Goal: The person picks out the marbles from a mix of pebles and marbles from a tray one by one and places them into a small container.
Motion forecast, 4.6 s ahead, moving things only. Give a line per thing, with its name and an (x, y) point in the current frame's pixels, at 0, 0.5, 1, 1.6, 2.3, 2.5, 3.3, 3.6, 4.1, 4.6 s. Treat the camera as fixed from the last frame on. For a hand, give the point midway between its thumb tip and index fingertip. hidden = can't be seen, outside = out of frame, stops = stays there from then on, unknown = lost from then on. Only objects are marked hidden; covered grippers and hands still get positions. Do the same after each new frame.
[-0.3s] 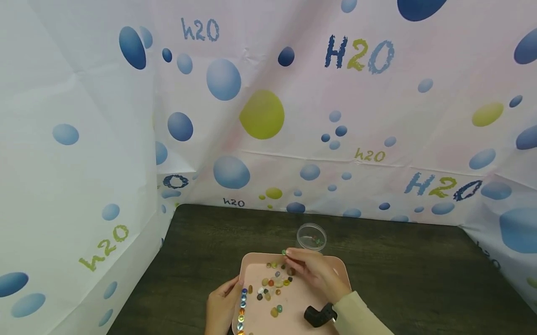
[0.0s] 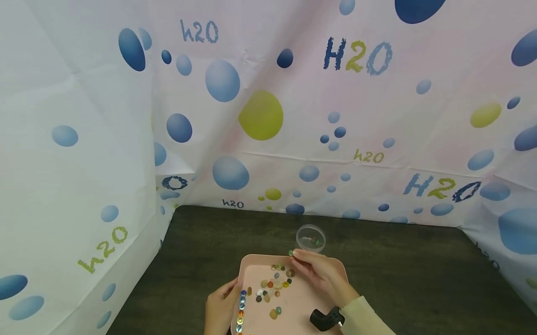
green glass marble: (291, 252) (305, 249) (311, 236) (312, 238) hidden hidden hidden hidden hidden hidden
right hand: (296, 251) (308, 244) (313, 234) (311, 237) (307, 239) (310, 237) (287, 260) (279, 266) (277, 267) (276, 271)

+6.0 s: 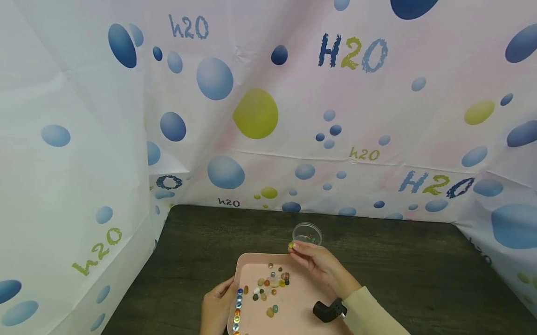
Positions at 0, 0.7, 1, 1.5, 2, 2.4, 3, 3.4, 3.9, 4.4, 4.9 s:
yellow-green glass marble: (290, 247) (309, 231) (306, 235) hidden hidden hidden hidden hidden hidden hidden hidden
amber glass marble: (270, 265) (270, 265) (270, 265) (270, 265) (270, 265) (270, 265) (270, 265) (270, 268) (268, 273) (270, 262) (283, 255)
right hand: (295, 244) (308, 229) (303, 236) (301, 235) (293, 241) (273, 258) (267, 264) (267, 268) (264, 274) (269, 262) (285, 252)

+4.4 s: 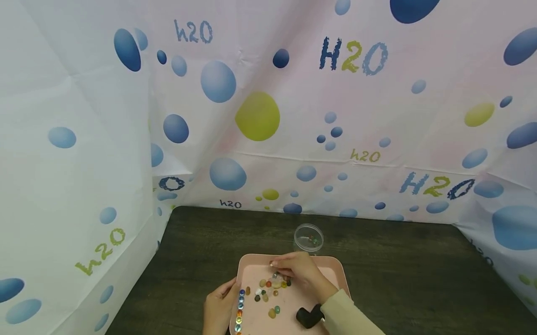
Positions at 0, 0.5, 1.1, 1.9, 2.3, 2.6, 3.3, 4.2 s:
amber glass marble: (272, 263) (284, 256) (304, 236) (306, 237) hidden hidden hidden hidden
right hand: (271, 263) (287, 253) (306, 234) (305, 237) (302, 242) (300, 241) (294, 231) (244, 282)

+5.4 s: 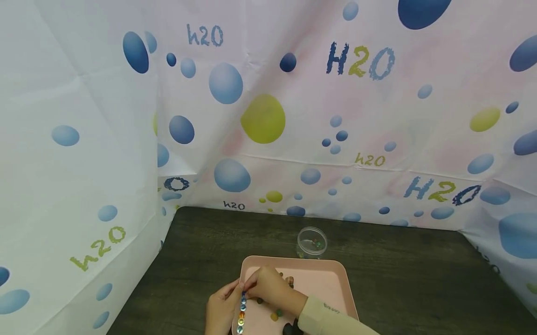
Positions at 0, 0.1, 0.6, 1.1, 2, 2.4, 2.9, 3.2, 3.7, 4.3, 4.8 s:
dark blue glass marble: (244, 293) (244, 293) (255, 285) (279, 260) (312, 231) (317, 238) hidden hidden hidden hidden hidden
right hand: (242, 296) (242, 296) (254, 284) (283, 259) (316, 230) (317, 237) (314, 243) (314, 242) (303, 242) (254, 281) (242, 288)

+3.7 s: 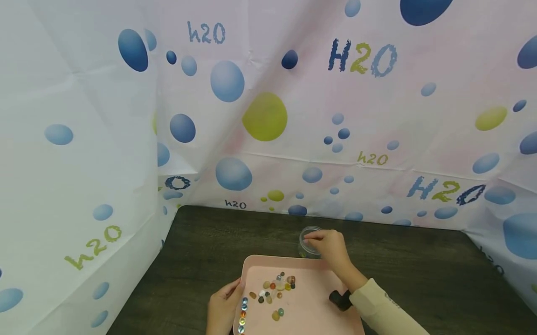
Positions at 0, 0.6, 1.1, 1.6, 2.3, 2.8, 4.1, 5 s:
light blue glass marble: (245, 301) (245, 301) (245, 301) (245, 301) (245, 301) (245, 300) (265, 267) (315, 246)
right hand: (304, 241) (255, 280) (243, 287) (242, 297) (244, 301) (242, 303) (267, 265) (317, 243)

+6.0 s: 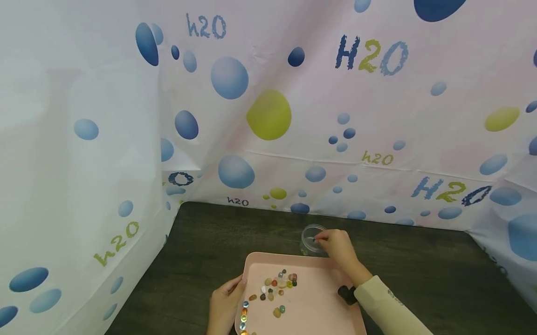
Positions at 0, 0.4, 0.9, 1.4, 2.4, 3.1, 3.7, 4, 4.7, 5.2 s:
blue swirl glass marble: (246, 303) (246, 303) (246, 303) (246, 303) (246, 303) (246, 304) (262, 284) (281, 268) (330, 234) (319, 239)
right hand: (315, 241) (314, 242) (300, 247) (264, 284) (246, 302) (243, 307) (262, 282) (282, 267) (329, 234) (319, 239)

